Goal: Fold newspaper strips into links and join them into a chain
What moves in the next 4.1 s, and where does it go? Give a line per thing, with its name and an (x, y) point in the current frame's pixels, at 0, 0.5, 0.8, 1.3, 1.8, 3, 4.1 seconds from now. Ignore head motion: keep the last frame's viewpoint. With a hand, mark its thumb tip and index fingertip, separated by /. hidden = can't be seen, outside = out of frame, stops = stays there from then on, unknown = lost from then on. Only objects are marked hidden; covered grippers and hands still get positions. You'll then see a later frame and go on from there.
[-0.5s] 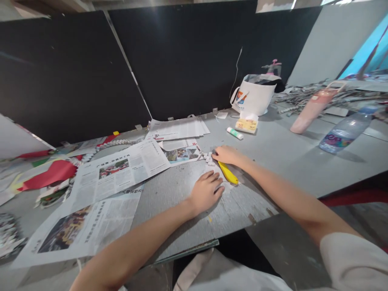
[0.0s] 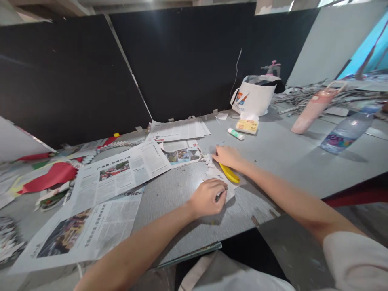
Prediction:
newspaper strip: (224, 188) (230, 199) (227, 193) (198, 153) (198, 151) (202, 150) (203, 150)
yellow utility knife: (229, 172) (227, 178) (227, 178) (229, 181) stops
left hand: (226, 193)/(229, 196) (231, 205)/(231, 208) (222, 192)/(223, 198) (189, 147)/(192, 155) (191, 149)/(191, 153) (198, 150)/(197, 153) (200, 151)/(198, 151)
right hand: (214, 154)/(217, 153) (218, 160)/(213, 156) (221, 163)/(219, 165) (206, 144)/(202, 160) (202, 153)/(205, 157) (209, 142)/(205, 154) (206, 144)/(207, 159)

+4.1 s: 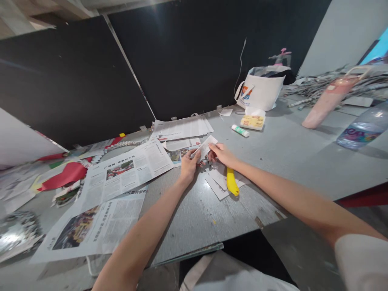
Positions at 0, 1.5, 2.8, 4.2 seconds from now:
left hand: (202, 150)/(200, 149) (196, 147)/(200, 154) (206, 152)/(205, 159) (201, 149)/(201, 159)
right hand: (208, 143)/(210, 158) (210, 140)/(211, 145) (206, 149)/(208, 151) (214, 146)/(211, 148)

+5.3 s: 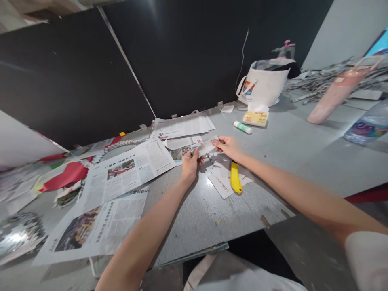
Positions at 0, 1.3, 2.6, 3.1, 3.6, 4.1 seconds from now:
left hand: (199, 146)/(200, 151) (210, 151)/(212, 158) (208, 152)/(209, 164) (208, 151)/(210, 164) (209, 153)/(208, 165) (204, 149)/(206, 155)
right hand: (211, 141)/(216, 148) (213, 147)/(211, 149) (205, 148)/(209, 158) (205, 146)/(213, 157) (203, 149)/(215, 157) (210, 140)/(217, 150)

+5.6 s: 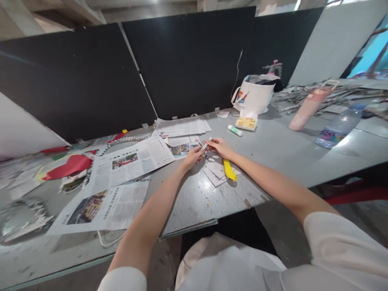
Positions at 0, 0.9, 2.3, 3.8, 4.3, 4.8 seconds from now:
left hand: (207, 149)/(206, 151) (206, 145)/(206, 153) (207, 148)/(202, 157) (204, 153)/(196, 158) (207, 148)/(207, 155) (207, 148)/(207, 155)
right hand: (206, 141)/(206, 145) (206, 140)/(208, 149) (207, 135)/(207, 145) (213, 134)/(203, 141) (205, 139)/(205, 147) (205, 140)/(205, 147)

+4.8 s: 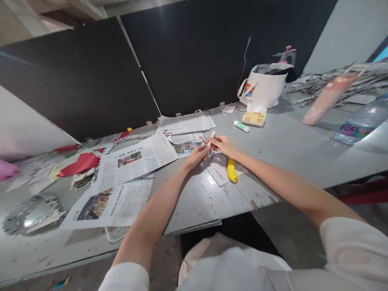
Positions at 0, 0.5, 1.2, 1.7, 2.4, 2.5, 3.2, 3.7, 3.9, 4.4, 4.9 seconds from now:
right hand: (208, 138)/(209, 145) (209, 137)/(209, 145) (213, 131)/(210, 141) (205, 141)/(213, 150) (208, 139)/(210, 144) (207, 140)/(210, 147) (210, 135)/(211, 142) (208, 138)/(214, 146) (216, 127)/(217, 134) (209, 136)/(214, 144) (211, 143)/(203, 142)

